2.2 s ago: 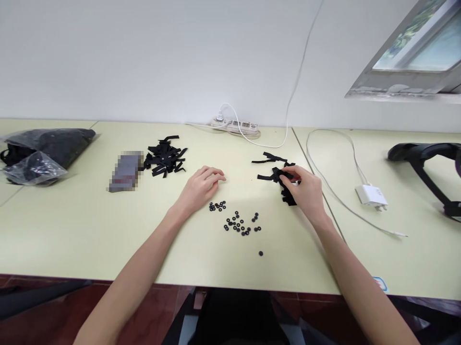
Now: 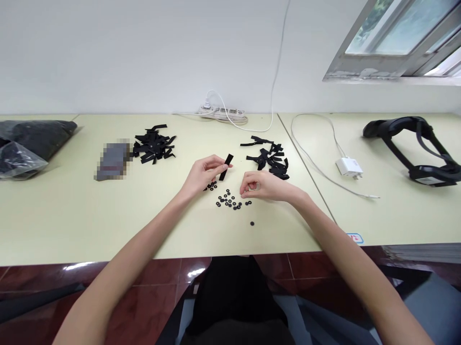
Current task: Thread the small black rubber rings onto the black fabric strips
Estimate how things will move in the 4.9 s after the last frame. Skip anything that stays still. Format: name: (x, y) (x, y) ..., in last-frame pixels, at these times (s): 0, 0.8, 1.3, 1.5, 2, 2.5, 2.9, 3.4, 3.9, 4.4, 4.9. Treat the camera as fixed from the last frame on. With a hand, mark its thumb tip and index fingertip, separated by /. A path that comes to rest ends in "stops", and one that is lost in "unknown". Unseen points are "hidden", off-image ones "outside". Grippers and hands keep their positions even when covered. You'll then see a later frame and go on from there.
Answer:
black fabric strip: (226, 168) (231, 162) (237, 159) (239, 161) (242, 163) (240, 163) (227, 158) (227, 162) (226, 175) stops
small black rubber ring: (241, 195) (243, 165) (239, 169) (237, 169) (238, 170) (237, 171) hidden hidden hidden hidden hidden
small black rubber ring: hidden hidden hidden hidden hidden hidden (226, 190) (230, 180) hidden hidden hidden
left hand: (229, 165)/(225, 168) (235, 167)/(233, 163) (239, 174)/(240, 161) (241, 175)/(242, 163) (244, 178)/(244, 163) (238, 170)/(236, 171) (227, 155)/(222, 160) (231, 168)/(222, 173) (235, 184)/(219, 183) (231, 181)/(219, 181) (232, 182)/(218, 182)
right hand: (240, 196)/(243, 197) (242, 169)/(244, 164) (239, 170)/(240, 169) (238, 170)/(239, 170) (238, 168)/(241, 167) (238, 170)/(240, 170) (228, 189)/(224, 193) (228, 189)/(227, 193) (227, 190)/(225, 193) (227, 189)/(228, 194) (228, 190)/(231, 194)

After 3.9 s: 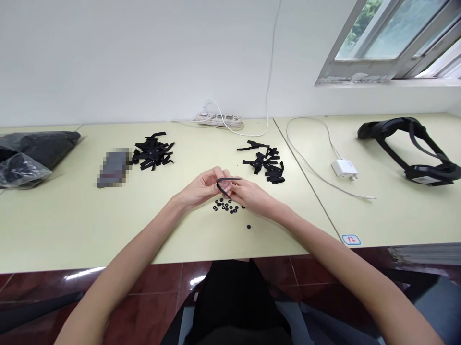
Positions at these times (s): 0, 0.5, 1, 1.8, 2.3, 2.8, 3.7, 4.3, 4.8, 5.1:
black fabric strip: (222, 180) (222, 177) (222, 179) (233, 170) (235, 169) (234, 168) (231, 174) (231, 173) (231, 171) (232, 169)
left hand: (229, 189)/(215, 188) (224, 186)/(214, 186) (225, 187)/(214, 187) (234, 175)/(230, 178) stops
right hand: (224, 194)/(223, 198) (224, 194)/(225, 198) (225, 194)/(228, 198) (233, 175)/(234, 173) (231, 177)/(236, 171) (233, 176)/(236, 172) (232, 174)/(232, 176) (231, 174)/(235, 186) (232, 175)/(234, 178) (233, 174)/(235, 179)

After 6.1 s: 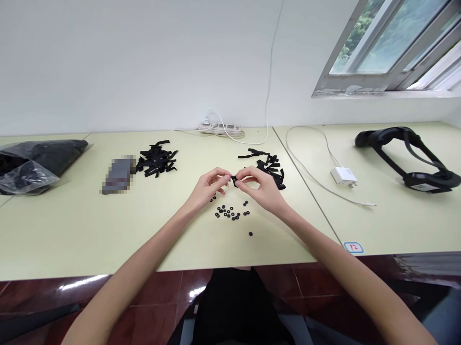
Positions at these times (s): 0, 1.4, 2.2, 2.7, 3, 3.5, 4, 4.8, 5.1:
black fabric strip: (234, 180) (234, 178) (159, 160) hidden hidden hidden hidden hidden hidden
black fabric strip: hidden hidden hidden (257, 172) (259, 167) (236, 185) stops
left hand: (232, 176)/(232, 179) (232, 176)/(230, 180) (155, 149)/(159, 164) (162, 155)/(164, 152) (195, 159)/(195, 155) (238, 190)/(238, 178) (235, 182)/(232, 181) (233, 183)/(232, 183) (234, 183)/(233, 185)
right hand: (236, 182)/(237, 182) (237, 176)/(239, 182) (268, 161)/(266, 164) (255, 175)/(255, 175) (260, 165)/(258, 164) (236, 182)/(238, 177) (240, 174)/(239, 173) (240, 179)/(241, 178) (239, 178)/(242, 180)

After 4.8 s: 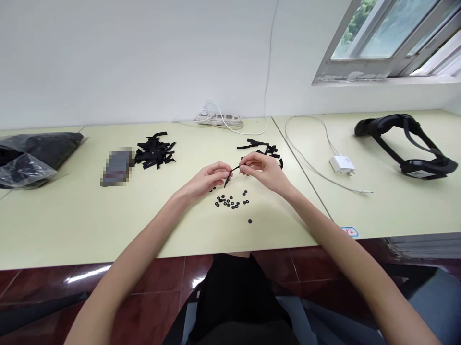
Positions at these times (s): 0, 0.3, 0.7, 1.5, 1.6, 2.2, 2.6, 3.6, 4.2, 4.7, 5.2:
black fabric strip: (230, 173) (232, 175) (226, 172) (226, 162) (228, 161) (234, 167) (235, 167) (237, 166) (236, 164) (233, 174) (237, 176)
small black rubber ring: hidden hidden hidden (234, 185) (234, 176) (235, 175) hidden hidden hidden hidden hidden
left hand: (232, 173)/(232, 173) (233, 172)/(232, 175) (229, 168)/(226, 167) (230, 170)/(230, 162) (232, 171)/(232, 162) (237, 177)/(240, 165) (238, 178)/(242, 166) (232, 172)/(234, 170) (233, 174)/(235, 171) (225, 169)/(228, 170) (227, 173)/(232, 175)
right hand: (239, 168)/(240, 168) (238, 167)/(241, 170) (239, 176)/(239, 176) (233, 185)/(234, 187) (234, 178)/(235, 178) (233, 172)/(237, 174) (233, 173)/(232, 173) (240, 171)/(236, 174) (239, 172)/(237, 175) (239, 170)/(234, 177) (233, 172)/(234, 169)

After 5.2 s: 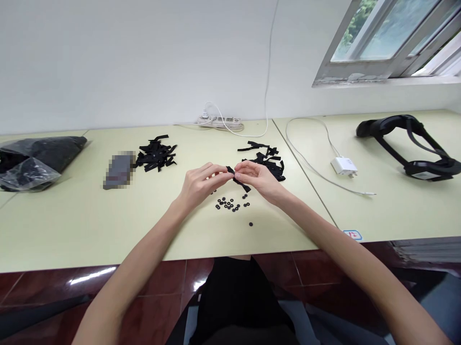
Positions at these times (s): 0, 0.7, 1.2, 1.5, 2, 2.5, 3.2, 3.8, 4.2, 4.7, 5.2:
black fabric strip: (237, 178) (234, 175) (229, 173) (230, 174) (232, 175) (235, 173) (235, 175) (235, 174) (233, 171) (230, 169) (230, 169)
small black rubber ring: hidden hidden (230, 199) (235, 186) (238, 168) (234, 170) (233, 172) (235, 173) hidden hidden hidden
left hand: (228, 176)/(232, 177) (236, 174)/(232, 174) (232, 172)/(228, 170) (233, 173)/(230, 170) (233, 176)/(233, 174) (237, 175)/(231, 172) (236, 173)/(231, 172) (237, 172)/(231, 173) (232, 169)/(228, 167) (236, 175)/(234, 173) (234, 170)/(231, 171)
right hand: (233, 175)/(234, 172) (235, 174)/(237, 174) (232, 200)/(231, 204) (233, 188)/(233, 189) (237, 170)/(238, 171) (234, 172)/(235, 173) (233, 172)/(237, 175) (234, 172)/(237, 175) (236, 173)/(234, 166) (233, 174)/(237, 172) (233, 173)/(237, 172)

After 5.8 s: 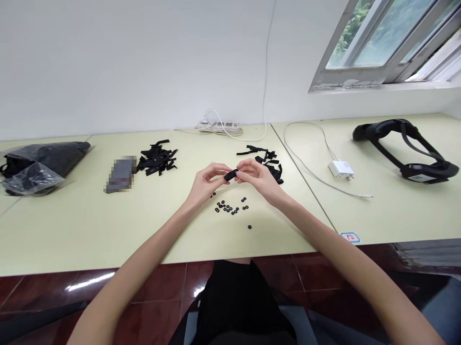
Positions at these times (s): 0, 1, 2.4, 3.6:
black fabric strip: hidden hidden (242, 170) (232, 178)
right hand: (234, 172)/(238, 170) (267, 160)/(262, 160) (244, 173)/(242, 175) (237, 174)/(235, 175)

